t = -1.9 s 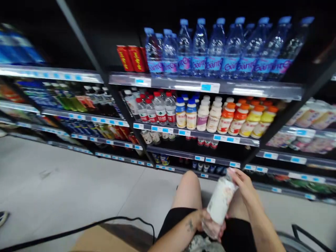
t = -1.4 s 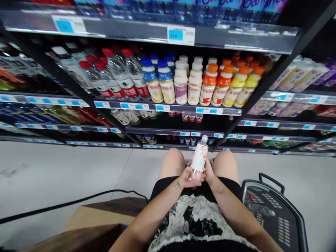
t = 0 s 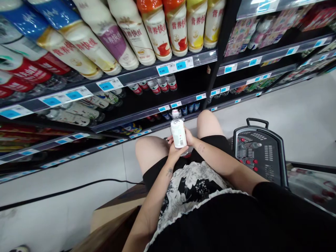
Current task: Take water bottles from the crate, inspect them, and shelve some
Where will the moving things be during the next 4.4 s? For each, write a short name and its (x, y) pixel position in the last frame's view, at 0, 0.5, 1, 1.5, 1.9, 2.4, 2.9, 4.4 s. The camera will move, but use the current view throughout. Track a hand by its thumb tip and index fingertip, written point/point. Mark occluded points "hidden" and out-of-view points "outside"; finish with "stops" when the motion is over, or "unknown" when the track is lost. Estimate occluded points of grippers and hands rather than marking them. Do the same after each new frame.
right hand: (180, 124)/(169, 134) (186, 121)/(175, 131) stops

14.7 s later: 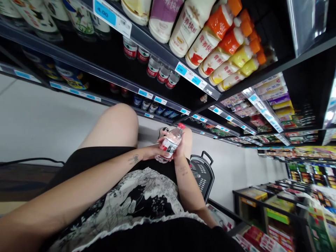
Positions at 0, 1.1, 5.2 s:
left hand: (169, 156)/(172, 156) (163, 142)/(167, 152) (173, 166)/(175, 155)
right hand: (184, 132)/(162, 135) (178, 140)/(172, 133) (170, 146)/(169, 144)

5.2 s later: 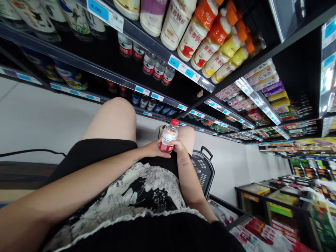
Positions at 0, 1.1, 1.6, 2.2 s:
red-capped water bottle with red and white label: (168, 139) (163, 134) (159, 133) (159, 136)
left hand: (170, 157)/(172, 148) (164, 149)/(165, 144) (161, 149)/(161, 143) (152, 150)/(152, 142)
right hand: (166, 138)/(166, 137) (160, 133)/(161, 128) (160, 128)/(158, 127) (168, 125)/(167, 129)

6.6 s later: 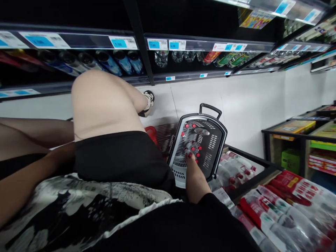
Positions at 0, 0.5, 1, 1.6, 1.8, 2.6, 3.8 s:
red-capped water bottle with red and white label: hidden hidden hidden hidden outside (5, 198) (28, 177)

